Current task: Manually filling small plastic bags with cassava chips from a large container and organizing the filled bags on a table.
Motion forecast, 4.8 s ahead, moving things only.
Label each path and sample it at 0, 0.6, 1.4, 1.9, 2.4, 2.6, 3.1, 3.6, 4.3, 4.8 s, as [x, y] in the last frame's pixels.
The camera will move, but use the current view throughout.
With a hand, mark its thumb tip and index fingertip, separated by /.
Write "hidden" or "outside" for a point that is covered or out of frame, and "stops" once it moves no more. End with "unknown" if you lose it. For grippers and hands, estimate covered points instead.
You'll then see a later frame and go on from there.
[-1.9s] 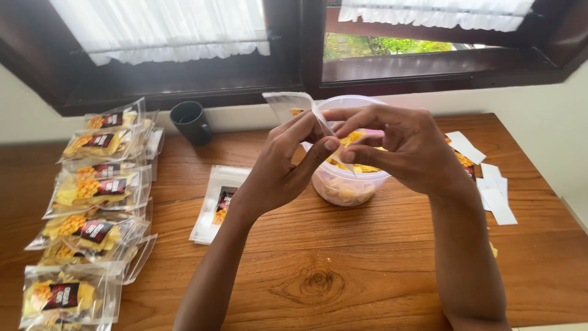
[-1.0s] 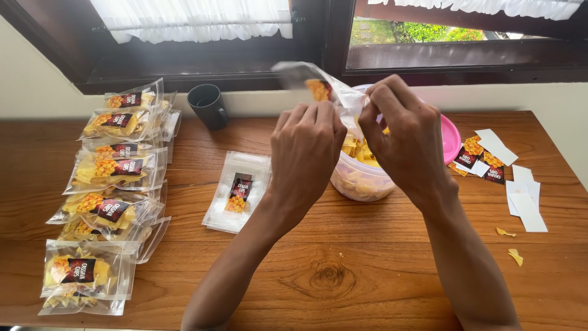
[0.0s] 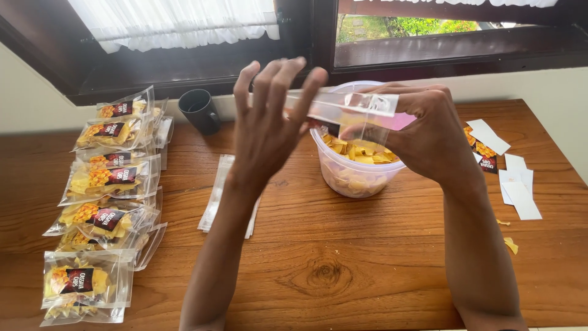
clear zip bag with cassava chips label: [326, 110] [320, 116] [295, 125] [295, 133] [299, 137] [302, 139] stops
left hand: [322, 112]/[316, 69] [353, 124]/[356, 99] [309, 145]/[282, 115] [306, 156]/[283, 127] [308, 163]/[294, 121] [310, 168]/[290, 134] [313, 169]/[293, 129] [309, 168]/[291, 128] [307, 169]/[292, 121] [307, 170]/[289, 130]
right hand: [341, 139]/[347, 117] [341, 138]/[345, 112] [354, 158]/[359, 149] [360, 163]/[355, 165] [343, 179]/[325, 153] [342, 181]/[338, 170] [343, 179]/[365, 174] [349, 186]/[363, 165] [366, 162]/[371, 155] [350, 190]/[362, 166]

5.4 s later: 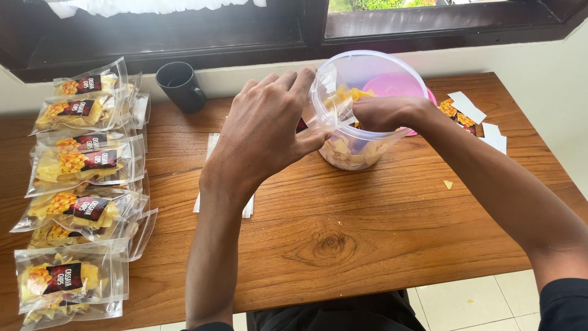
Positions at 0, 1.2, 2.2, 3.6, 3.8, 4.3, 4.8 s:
clear zip bag with cassava chips label: [320, 107] [327, 115] [343, 109] [346, 102] [347, 103] [349, 106] [310, 84]
handful of yellow cassava chips: hidden [378, 66] [367, 55] [364, 73] [360, 82] [353, 98] [318, 133]
left hand: [329, 136]/[313, 86] [342, 130]/[317, 81] [365, 108]/[333, 58] [363, 109]/[337, 51] [365, 110]/[337, 52] [369, 102]/[339, 50] [341, 71]/[296, 27]
right hand: [365, 135]/[371, 127] [376, 76]/[367, 48] [366, 58]/[368, 30] [380, 71]/[365, 50] [378, 68]/[361, 47] [386, 55]/[360, 41] [367, 74]/[355, 67]

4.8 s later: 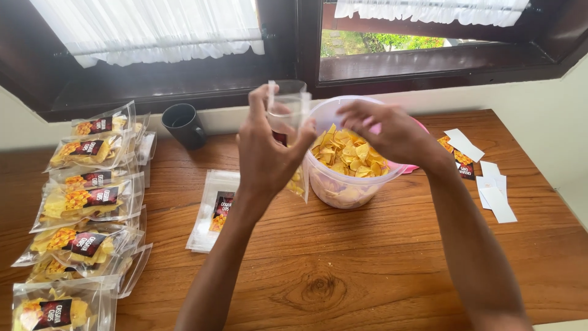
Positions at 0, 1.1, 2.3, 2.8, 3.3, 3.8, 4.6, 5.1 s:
clear zip bag with cassava chips label: [288, 136] [286, 141] [286, 149] [290, 149] [298, 144] [294, 142] [289, 149] [290, 149]
left hand: [316, 125]/[276, 86] [313, 137]/[274, 91] [313, 144]/[272, 91] [315, 145]/[278, 101] [315, 149]/[278, 99] [315, 147]/[272, 96] [309, 154]/[269, 101] [310, 155]/[272, 103]
right hand: [347, 124]/[336, 117] [329, 183]/[318, 165] [327, 179]/[323, 172] [312, 159]/[320, 170] [338, 161]/[342, 155] [339, 162]/[344, 156] [341, 163]/[347, 157] [345, 162]/[344, 168]

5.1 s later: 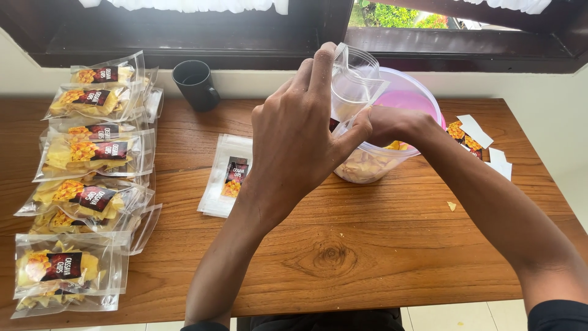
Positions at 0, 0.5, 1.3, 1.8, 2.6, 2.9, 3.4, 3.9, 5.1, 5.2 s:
clear zip bag with cassava chips label: [346, 103] [352, 111] [337, 113] [347, 113] [355, 116] [357, 116] [355, 115] [343, 109] stops
handful of round yellow cassava chips: hidden [375, 121] [385, 89] [392, 81] [385, 86] [374, 97] [357, 112] hidden hidden hidden
left hand: [367, 111]/[336, 50] [374, 115]/[347, 62] [354, 123]/[349, 67] [365, 125]/[350, 72] [373, 120]/[356, 72] [379, 118]/[359, 76] [379, 120]/[361, 71] [372, 97]/[341, 63] [374, 100]/[347, 59] [373, 101]/[345, 59]
right hand: [367, 134]/[365, 140] [371, 123]/[372, 128] [397, 85]/[392, 72] [411, 72]/[400, 66] [398, 77]/[395, 70] [384, 83]/[383, 66] [388, 74]/[414, 46] [414, 58]/[408, 51] [382, 133]/[404, 123] [373, 143]/[396, 133]

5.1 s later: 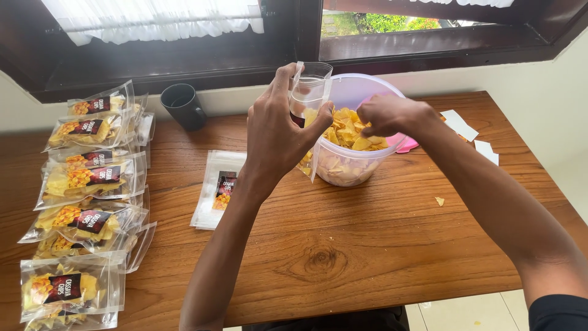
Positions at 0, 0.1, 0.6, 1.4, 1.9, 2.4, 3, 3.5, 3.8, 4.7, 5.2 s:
clear zip bag with cassava chips label: [306, 118] [307, 119] [308, 120] [316, 122] [315, 127] [305, 142] [305, 148] [303, 122] [297, 115] [290, 117] [291, 118]
small bunch of yellow cassava chips: hidden hidden hidden [363, 84] [326, 118] hidden hidden hidden hidden hidden hidden
left hand: [332, 108]/[304, 73] [331, 109]/[303, 73] [333, 110]/[304, 73] [338, 129]/[324, 85] [339, 133]/[336, 72] [326, 126]/[333, 58] [324, 126]/[329, 63] [326, 122]/[303, 47] [321, 114]/[292, 55] [312, 108]/[283, 55] [314, 109]/[284, 57]
right hand: [362, 136]/[381, 125] [355, 147]/[376, 134] [365, 149]/[360, 142] [364, 87]/[363, 77] [346, 103]/[332, 105] [337, 126]/[325, 83] [334, 141]/[322, 93] [373, 72]/[366, 56] [331, 134]/[331, 128] [330, 128]/[333, 124] [342, 135]/[328, 130]

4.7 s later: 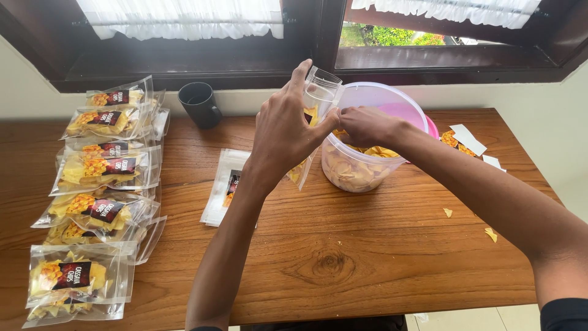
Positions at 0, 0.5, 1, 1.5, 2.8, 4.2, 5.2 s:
clear zip bag with cassava chips label: [312, 120] [313, 121] [315, 122] [317, 123] [325, 124] [339, 125] [358, 117]
small bunch of yellow cassava chips: hidden hidden hidden hidden [372, 91] [359, 99] hidden
left hand: [335, 112]/[310, 60] [337, 113]/[310, 62] [338, 115]/[313, 63] [340, 117]/[313, 65] [344, 135]/[334, 91] [359, 126]/[345, 81] [372, 135]/[354, 82]
right hand: [343, 134]/[346, 131] [354, 142]/[340, 137] [351, 140]/[339, 136] [353, 138]/[348, 141] [368, 100]/[369, 94] [365, 100]/[356, 107] [373, 107]/[375, 100]

